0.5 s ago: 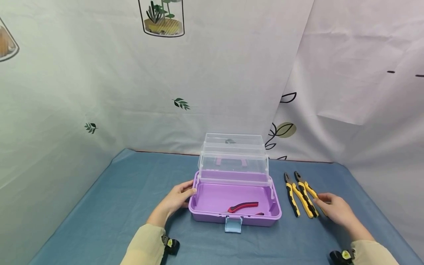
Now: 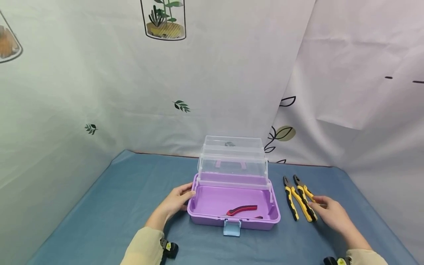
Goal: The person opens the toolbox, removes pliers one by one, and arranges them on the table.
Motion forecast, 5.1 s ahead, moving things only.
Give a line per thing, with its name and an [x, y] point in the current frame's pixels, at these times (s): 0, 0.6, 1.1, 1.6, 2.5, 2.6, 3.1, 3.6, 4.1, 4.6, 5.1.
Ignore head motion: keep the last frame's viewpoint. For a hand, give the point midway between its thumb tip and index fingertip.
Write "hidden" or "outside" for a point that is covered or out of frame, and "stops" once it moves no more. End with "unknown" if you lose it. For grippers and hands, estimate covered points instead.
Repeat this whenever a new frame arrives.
right hand: [311, 201] [303, 199] [289, 200] [276, 201] [257, 203] [255, 203] [248, 203] [242, 204] [242, 208] [241, 212] [240, 214]

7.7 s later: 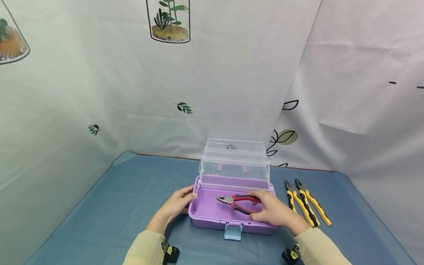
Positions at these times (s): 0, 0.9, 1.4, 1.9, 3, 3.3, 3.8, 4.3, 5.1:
red and black pliers: [240, 203] [246, 200] [251, 198] [254, 198] [263, 196] [268, 196] [272, 197] [275, 195] [282, 196]
right hand: [245, 208] [252, 206] [256, 205] [259, 206] [270, 204] [273, 205] [279, 206] [281, 206] [289, 205]

